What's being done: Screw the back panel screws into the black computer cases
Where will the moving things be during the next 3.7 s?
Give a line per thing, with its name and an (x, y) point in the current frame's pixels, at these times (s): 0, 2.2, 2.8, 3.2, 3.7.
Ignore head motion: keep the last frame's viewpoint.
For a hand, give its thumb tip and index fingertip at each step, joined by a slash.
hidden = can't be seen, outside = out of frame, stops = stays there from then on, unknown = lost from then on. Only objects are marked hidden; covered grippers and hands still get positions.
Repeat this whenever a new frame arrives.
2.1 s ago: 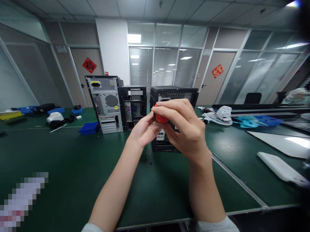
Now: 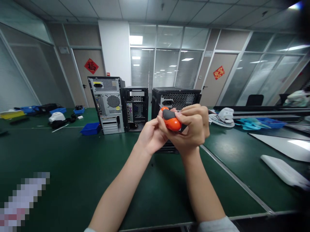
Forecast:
left hand: (164, 116)/(172, 108) (160, 109)/(168, 109) (161, 113)/(170, 109) (163, 112)/(172, 107) (166, 112)/(175, 107)
right hand: (160, 123)/(171, 120) (172, 127)/(162, 122) (167, 128)/(168, 117) (164, 127)/(173, 119) (166, 118)/(182, 124)

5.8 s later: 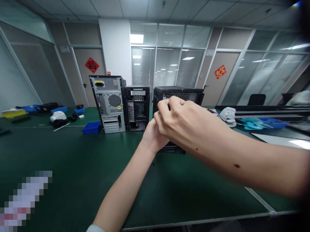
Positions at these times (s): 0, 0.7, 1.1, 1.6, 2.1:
left hand: (165, 116)/(167, 113) (169, 114)/(173, 112) (168, 112)/(176, 113) (168, 111)/(174, 113) (159, 110)/(171, 112)
right hand: (162, 117)/(166, 121) (176, 118)/(174, 127) (183, 121)/(178, 124) (181, 124)/(176, 125) (171, 120)/(169, 122)

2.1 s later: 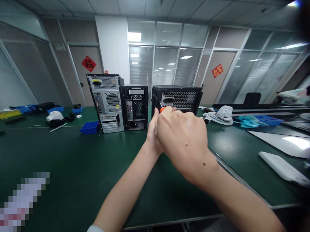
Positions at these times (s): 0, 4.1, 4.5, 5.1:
orange and black screwdriver: (163, 110) hidden hidden (169, 110)

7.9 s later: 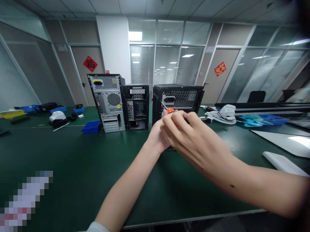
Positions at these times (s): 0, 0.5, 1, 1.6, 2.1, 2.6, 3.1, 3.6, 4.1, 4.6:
left hand: (174, 116)/(177, 114) (167, 113)/(172, 113) (167, 111)/(173, 113) (164, 109)/(174, 111) (163, 107)/(177, 111) (163, 108)/(176, 110) (161, 107)/(174, 113) (160, 107)/(172, 116) unknown
right hand: (179, 132)/(173, 125) (173, 130)/(174, 131) (178, 123)/(178, 126) (178, 119)/(176, 122) (181, 118)/(178, 122) (183, 119)/(178, 124) (176, 120)/(176, 123) (168, 118)/(174, 123) (170, 118)/(176, 122) (171, 117)/(177, 121)

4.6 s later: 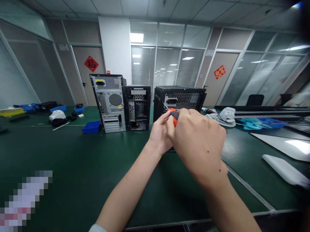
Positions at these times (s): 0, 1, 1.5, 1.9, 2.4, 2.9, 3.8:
orange and black screwdriver: (174, 115) (180, 118) (177, 118) (175, 116) (175, 116) (174, 114) (171, 109)
left hand: (170, 112)/(176, 113) (171, 113)/(178, 114) (173, 114)/(182, 115) (169, 113)/(176, 114) (170, 113)/(177, 114) (166, 109)/(177, 113) (172, 114)/(177, 115)
right hand: (177, 118)/(182, 123) (182, 128)/(180, 119) (180, 133)/(173, 120) (176, 131)/(173, 123) (174, 133)/(175, 127) (176, 128)/(176, 125) (182, 124)/(179, 129)

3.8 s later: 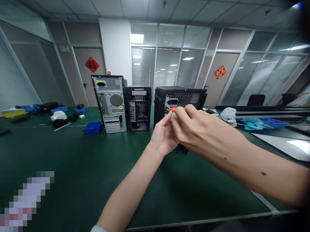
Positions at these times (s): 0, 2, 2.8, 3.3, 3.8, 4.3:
right hand: (183, 125)/(181, 129) (178, 119)/(174, 123) (189, 117)/(184, 126) (183, 118)/(181, 125) (178, 116)/(184, 122) (180, 117)/(186, 120)

